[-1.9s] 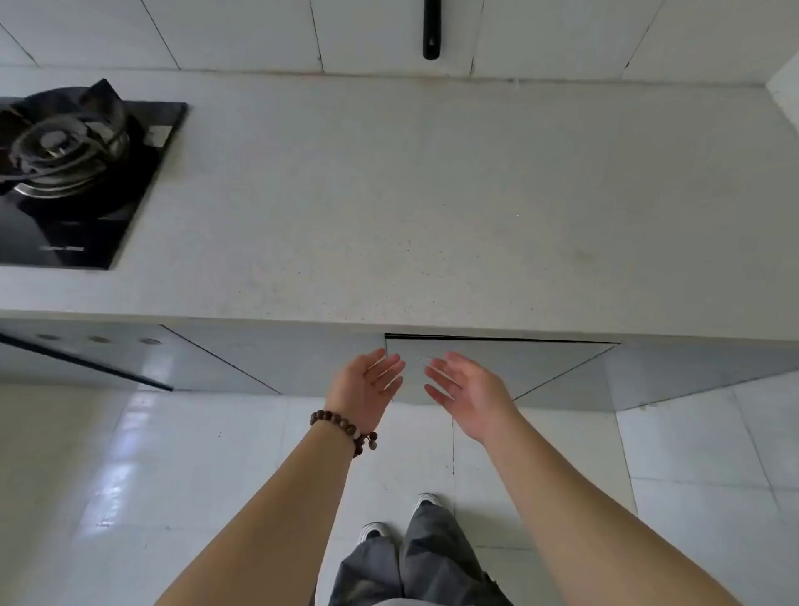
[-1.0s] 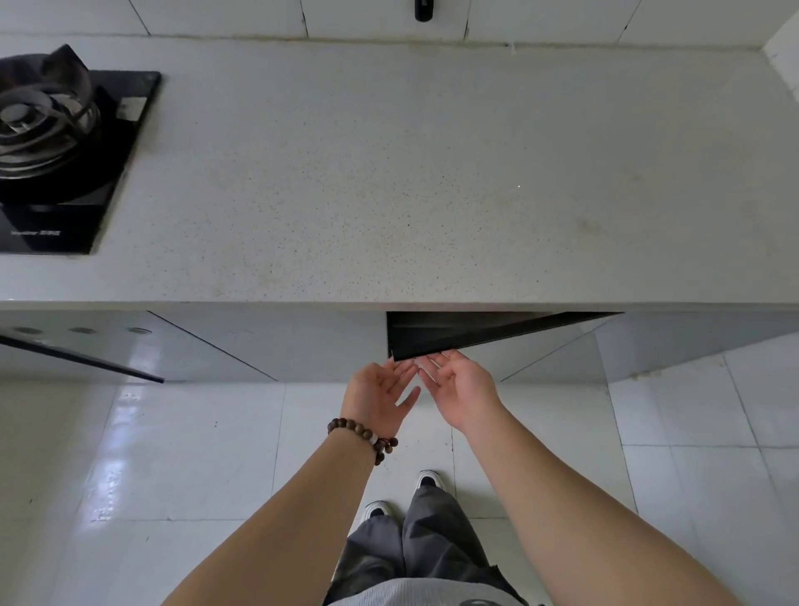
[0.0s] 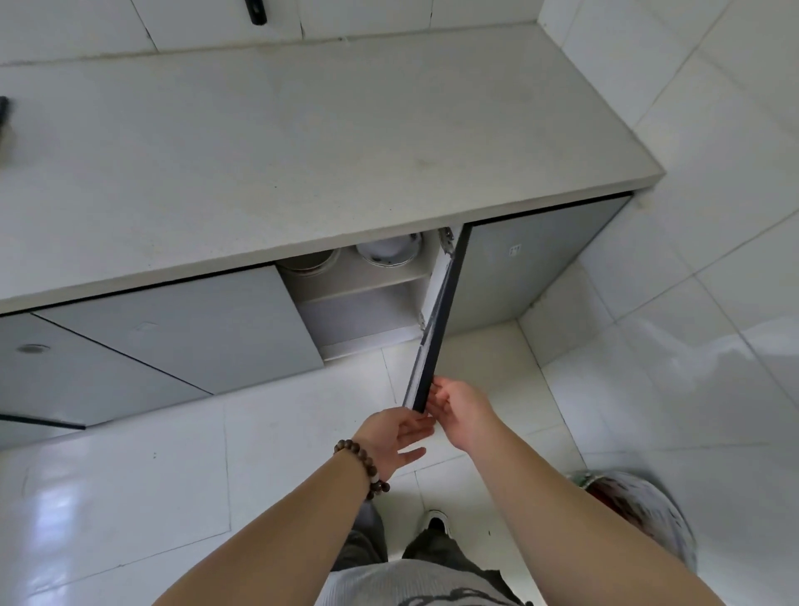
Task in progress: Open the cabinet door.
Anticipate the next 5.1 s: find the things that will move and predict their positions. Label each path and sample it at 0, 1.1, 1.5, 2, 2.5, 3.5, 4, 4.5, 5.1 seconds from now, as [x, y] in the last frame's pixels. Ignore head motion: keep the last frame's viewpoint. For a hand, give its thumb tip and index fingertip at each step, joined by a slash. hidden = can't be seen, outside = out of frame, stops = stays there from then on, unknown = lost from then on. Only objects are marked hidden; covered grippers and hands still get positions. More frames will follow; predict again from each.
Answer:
gray black-framed cabinet door: [437, 325] [474, 338] [475, 329] stops
gray black-framed cabinet door: [200, 331] [200, 331] [200, 331] [200, 331] [198, 330] [172, 362] [143, 411] [98, 437] [98, 431]
left hand: [416, 425]/[429, 419] [428, 388]/[437, 378] [308, 370]/[318, 353] [238, 291]/[250, 287] [257, 273]/[258, 260] [213, 402]/[220, 390] [74, 536]/[92, 509] outside [3, 498]/[13, 475]
right hand: [444, 411]/[419, 386] [529, 360]/[516, 335] [402, 336]/[392, 331] [316, 297]/[310, 288] [311, 286]/[298, 278] [226, 370]/[224, 380] [99, 489]/[104, 499] outside/[9, 563] [93, 470]/[85, 463]

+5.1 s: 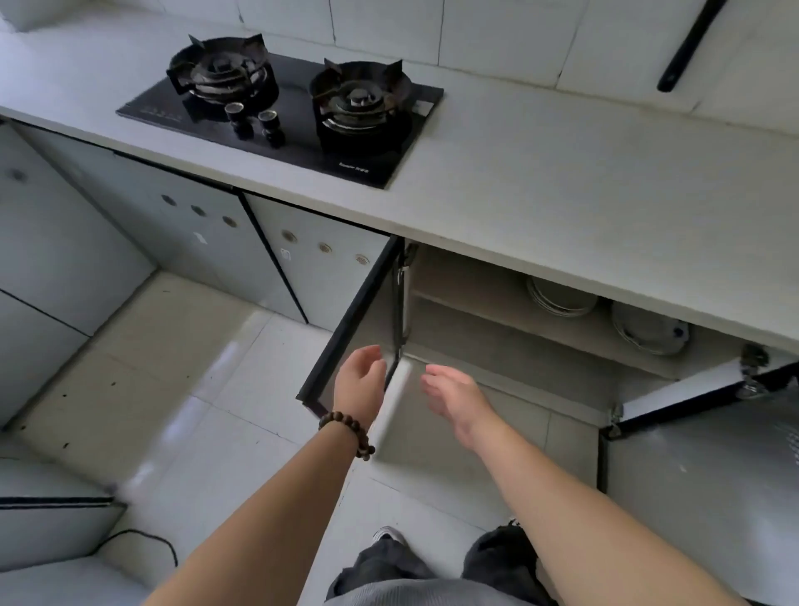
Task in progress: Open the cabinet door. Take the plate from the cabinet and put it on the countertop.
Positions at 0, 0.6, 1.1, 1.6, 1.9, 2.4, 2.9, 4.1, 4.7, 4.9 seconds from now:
white plate with blue flowers: [650, 329] [650, 329] [650, 329] [650, 329] [650, 329] [650, 329] [647, 322] [627, 349] [636, 372] [639, 380]
left hand: [380, 361]/[384, 349] [559, 352]/[562, 344] [593, 343]/[594, 341] [579, 356]/[588, 355] [575, 359]/[580, 358] [616, 324]/[617, 317] [616, 307]/[617, 301] [596, 339]/[605, 325] [586, 372]/[588, 350] [582, 383]/[584, 362]
right hand: [423, 379]/[420, 370] [644, 385]/[639, 375] [679, 382]/[676, 372] [640, 390]/[639, 380] [619, 388]/[620, 379] [656, 363]/[655, 363] [667, 337]/[671, 345] [645, 367]/[652, 365] [654, 398]/[658, 400] [654, 409]/[658, 409]

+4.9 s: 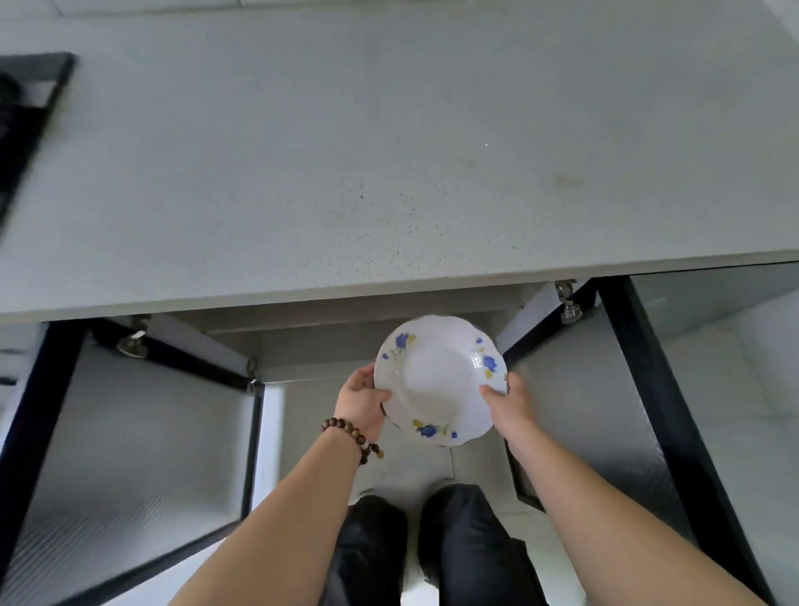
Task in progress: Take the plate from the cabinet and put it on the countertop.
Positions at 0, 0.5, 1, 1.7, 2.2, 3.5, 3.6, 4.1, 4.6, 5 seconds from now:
white plate with blue flowers: [441, 380] [357, 439] outside hidden hidden hidden hidden hidden hidden hidden
left hand: [391, 401]/[389, 371] [313, 475]/[297, 435] outside unknown
right hand: [482, 387]/[489, 380] [427, 399]/[420, 380] [186, 451]/[156, 435] outside unknown

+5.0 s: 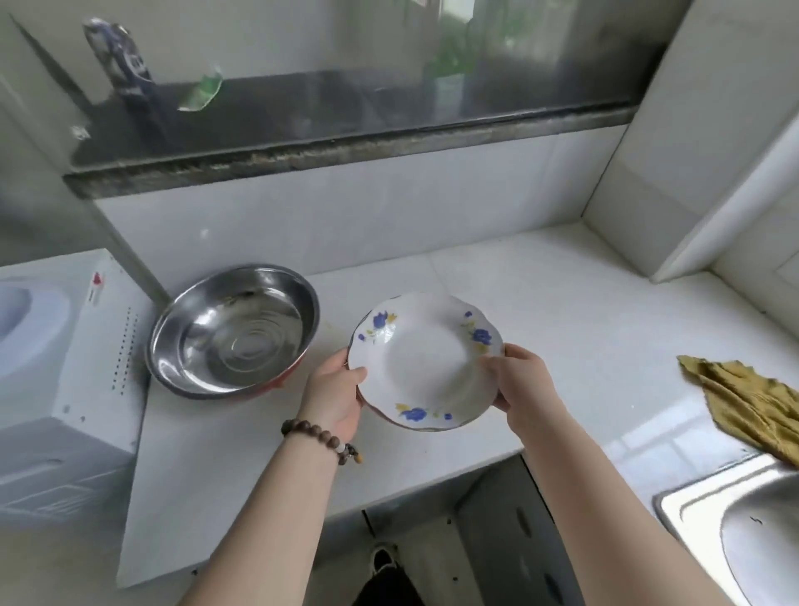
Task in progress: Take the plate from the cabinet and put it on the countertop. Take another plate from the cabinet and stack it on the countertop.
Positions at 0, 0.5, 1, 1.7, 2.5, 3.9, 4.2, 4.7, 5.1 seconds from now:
white plate with blue flowers: [426, 361] [417, 296] [408, 283] [407, 274] [409, 263] hidden hidden hidden hidden
left hand: [364, 375]/[373, 345] [370, 321]/[376, 297] [367, 311]/[374, 288] [368, 289]/[372, 271] [246, 297]/[251, 293] outside outside unknown
right hand: [482, 371]/[473, 359] [459, 301]/[455, 292] [447, 287]/[442, 288] [442, 275]/[440, 283] [345, 253]/[336, 266] outside outside outside outside

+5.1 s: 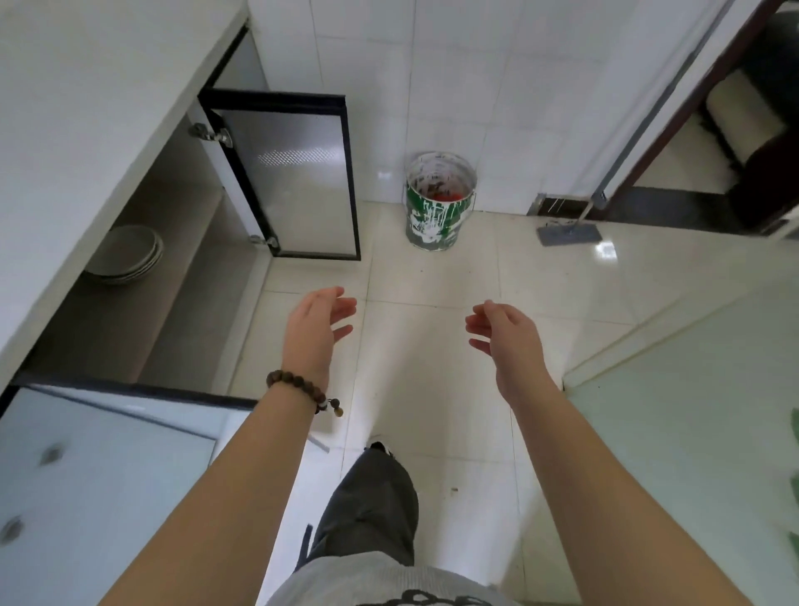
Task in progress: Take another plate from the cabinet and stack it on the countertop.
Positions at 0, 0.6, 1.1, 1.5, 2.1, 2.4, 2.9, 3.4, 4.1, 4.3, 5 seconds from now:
left hand: [332, 296]/[344, 294] [307, 162]/[318, 164] [275, 119]/[286, 120] [222, 158]/[231, 156] [153, 176]/[162, 172] [160, 195]/[168, 191] [180, 251]/[185, 246] [162, 277]/[163, 274] [115, 277]/[116, 272] [114, 272]/[112, 282] [114, 259]/[98, 269]
right hand: [487, 308]/[472, 312] [416, 152]/[406, 158] [358, 84]/[354, 89] [280, 101]/[279, 106] [198, 108]/[197, 114] [195, 134]/[194, 139] [199, 202]/[199, 205] [172, 229]/[171, 230] [135, 220]/[133, 224] [137, 222]/[133, 223] [141, 226]/[130, 224]

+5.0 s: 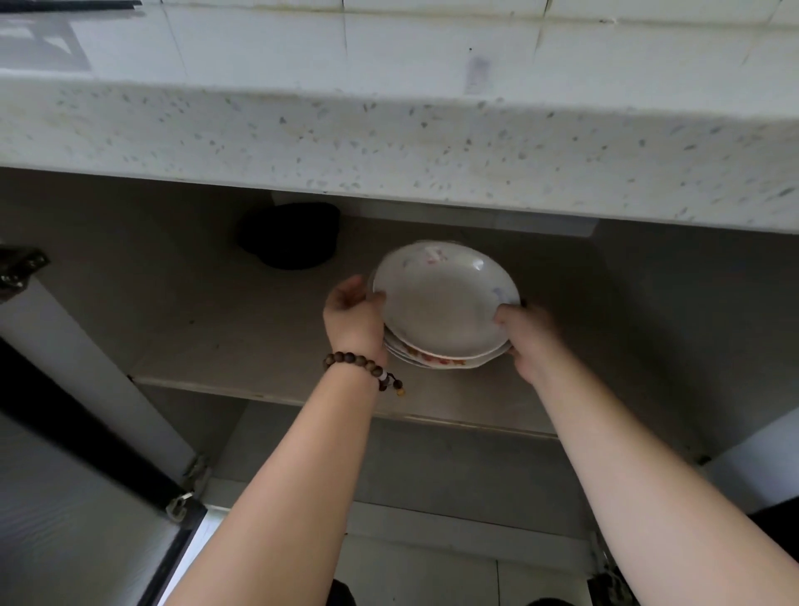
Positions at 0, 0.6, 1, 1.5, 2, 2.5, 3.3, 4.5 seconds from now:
stacked white plates with pink flowers: [444, 301] [391, 341] [147, 355] hidden hidden hidden hidden hidden
left hand: [383, 294]/[363, 279] [329, 375]/[316, 351] [170, 492]/[172, 408] unknown
right hand: [491, 316]/[493, 300] [463, 369]/[463, 341] [430, 447]/[417, 404] unknown

